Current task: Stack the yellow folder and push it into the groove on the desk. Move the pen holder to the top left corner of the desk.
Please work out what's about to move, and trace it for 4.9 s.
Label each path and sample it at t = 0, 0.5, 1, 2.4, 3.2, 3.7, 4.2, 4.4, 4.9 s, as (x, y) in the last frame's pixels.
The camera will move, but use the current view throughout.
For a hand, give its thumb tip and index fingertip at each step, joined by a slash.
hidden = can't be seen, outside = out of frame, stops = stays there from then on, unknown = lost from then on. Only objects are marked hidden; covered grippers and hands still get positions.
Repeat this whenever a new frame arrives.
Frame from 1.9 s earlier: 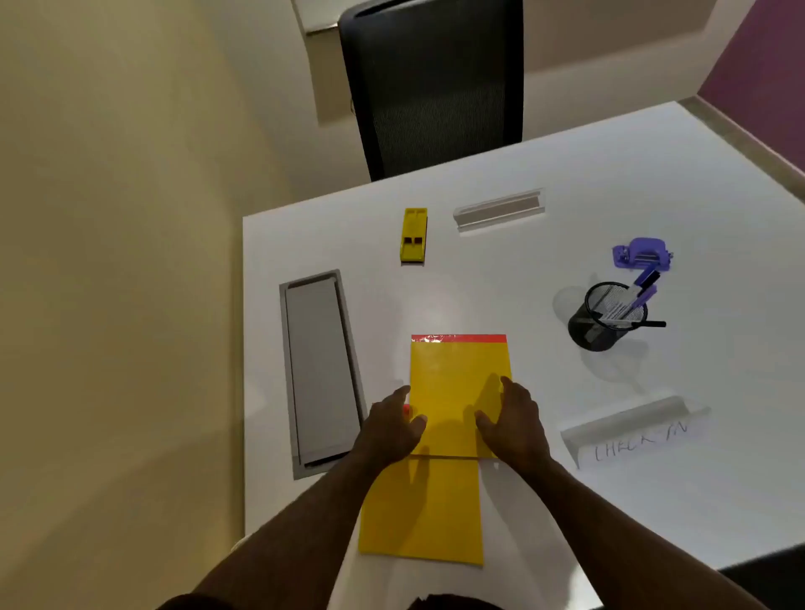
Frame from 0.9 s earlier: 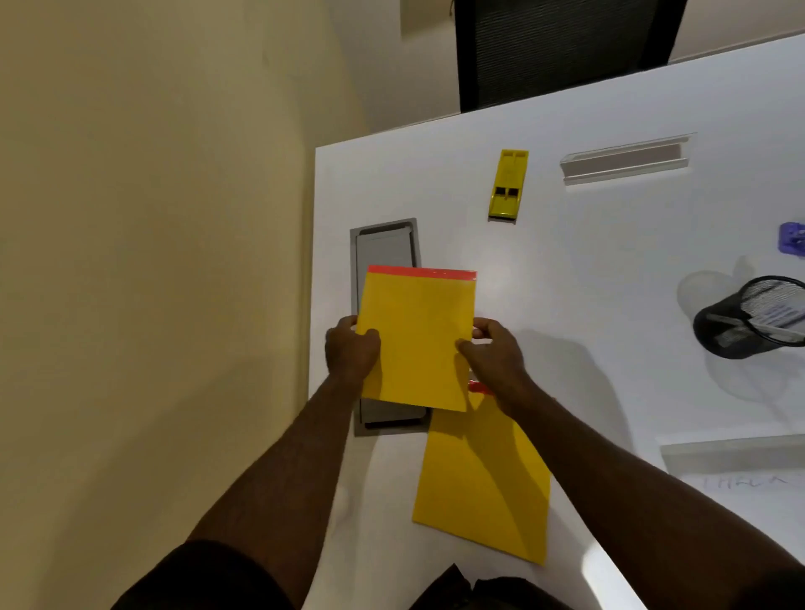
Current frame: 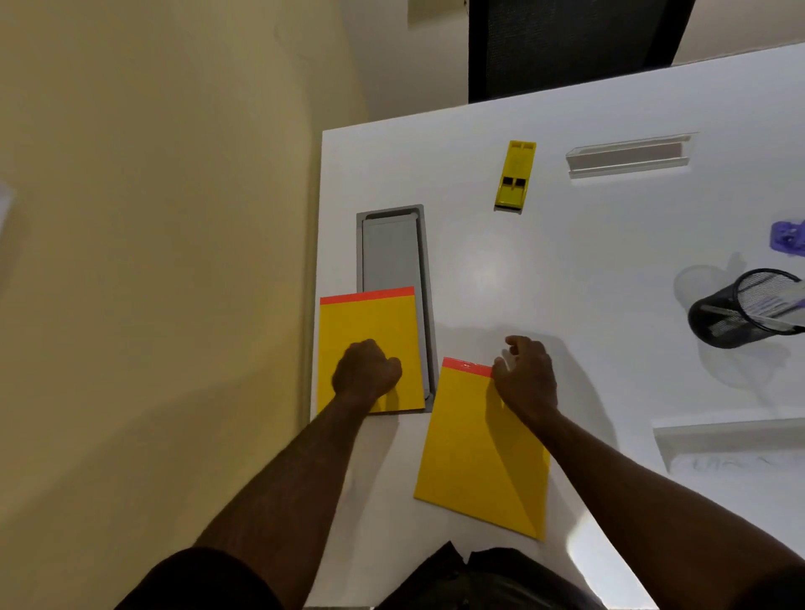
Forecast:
yellow folder with red strip: (485, 447) (488, 444) (494, 423) (370, 350) (371, 348) (373, 339) stops
black mesh pen holder: (745, 309) (745, 309) (745, 309) (745, 309) (745, 309) (745, 309) (745, 309) (747, 312) (713, 297)
left hand: (395, 366)/(383, 370) (445, 426)/(431, 431) (439, 405)/(439, 400) (348, 340)/(315, 325) (358, 342)/(320, 316) (480, 351)/(473, 304) (501, 367)/(497, 307) (501, 366)/(497, 306) (485, 326)/(469, 284)
right hand: (499, 364)/(511, 343) (539, 417)/(568, 407) (548, 401)/(559, 407) (397, 356)/(418, 326) (406, 352)/(423, 322) (593, 323)/(606, 317) (710, 327)/(774, 350) (704, 317)/(780, 330) (674, 293)/(750, 282)

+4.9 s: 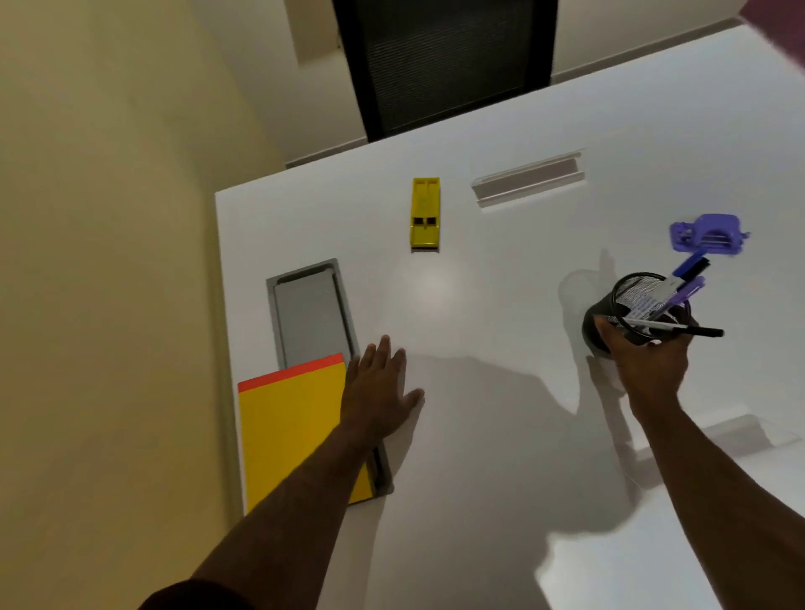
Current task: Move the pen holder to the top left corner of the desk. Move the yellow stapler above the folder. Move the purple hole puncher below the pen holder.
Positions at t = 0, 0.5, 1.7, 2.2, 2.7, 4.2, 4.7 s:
black mesh pen holder: (635, 314) (425, 286) (242, 235) stops
yellow stapler: (425, 214) (425, 214) (425, 214) (423, 206) (328, 277) (277, 335) (277, 335)
purple hole puncher: (708, 234) (708, 234) (708, 234) (708, 234) (708, 234) (708, 234) (690, 255)
left hand: (422, 385)/(399, 340) (300, 344)/(251, 316) (299, 341)/(245, 310) (300, 345)/(247, 314) (282, 345)/(241, 320) (445, 365)/(418, 319) (447, 363)/(422, 319)
right hand: (599, 321)/(664, 297) (395, 315)/(420, 266) (256, 270)/(283, 224) (408, 235)/(442, 202) (341, 308)/(348, 266) (639, 274)/(666, 236) (707, 263)/(723, 241)

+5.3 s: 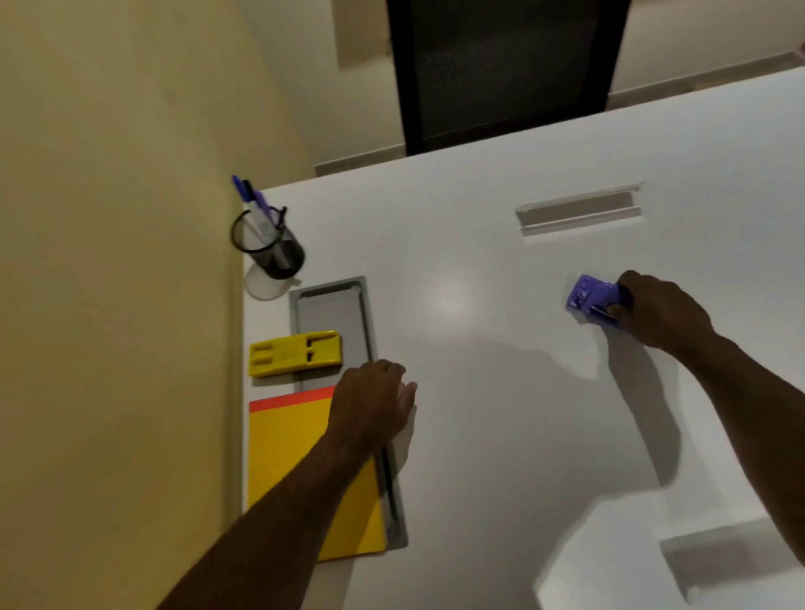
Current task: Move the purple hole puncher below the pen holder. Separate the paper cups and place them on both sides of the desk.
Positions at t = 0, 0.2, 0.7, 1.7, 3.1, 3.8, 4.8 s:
purple hole puncher: (597, 299) (482, 302) (299, 298) (289, 302) stops
left hand: (411, 383)/(396, 373) (339, 408)/(305, 400) (325, 437)/(260, 394) (302, 445)/(265, 422) outside outside unknown
right hand: (603, 309)/(617, 302) (488, 310)/(495, 297) (312, 302)/(298, 281) (379, 443)/(381, 423) outside outside unknown

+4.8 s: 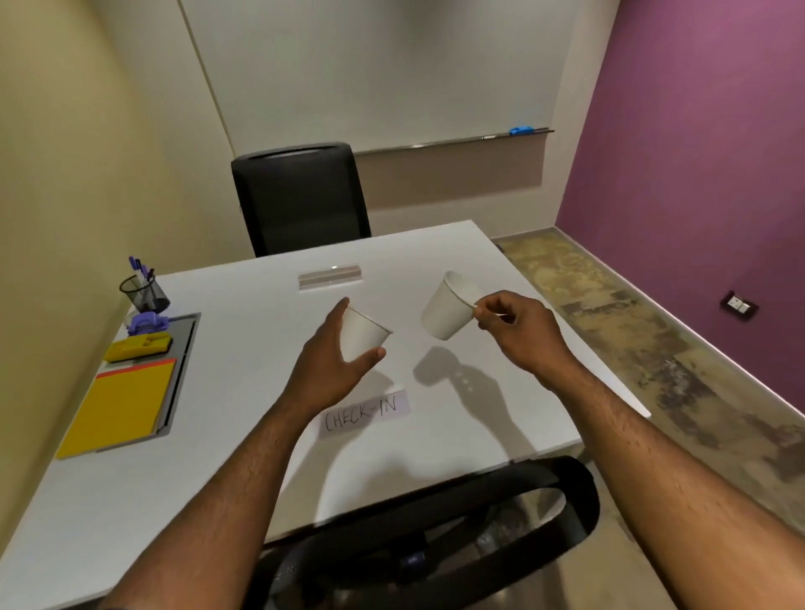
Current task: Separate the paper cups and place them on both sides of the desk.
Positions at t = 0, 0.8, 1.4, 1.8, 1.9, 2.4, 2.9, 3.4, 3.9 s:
white paper cup: (450, 306) (436, 381) stops
white paper cup: (361, 336) (366, 367) (507, 355) (632, 364) (658, 355) (709, 296) (657, 254) (558, 212) (468, 224)
left hand: (383, 347)/(342, 295) (393, 368)/(335, 345) (538, 353)/(481, 330) (666, 356)/(604, 337) (688, 345)/(629, 329) (737, 287)/(699, 282) (677, 251)/(640, 251) (550, 215)/(533, 224) (482, 261)/(462, 274)
right hand: (478, 311)/(475, 314) (456, 388)/(449, 373) (525, 373)/(515, 356) (654, 349)/(633, 332) (680, 339)/(659, 328) (723, 285)/(713, 289) (672, 245)/(664, 251) (564, 206)/(558, 209) (474, 220)/(470, 223)

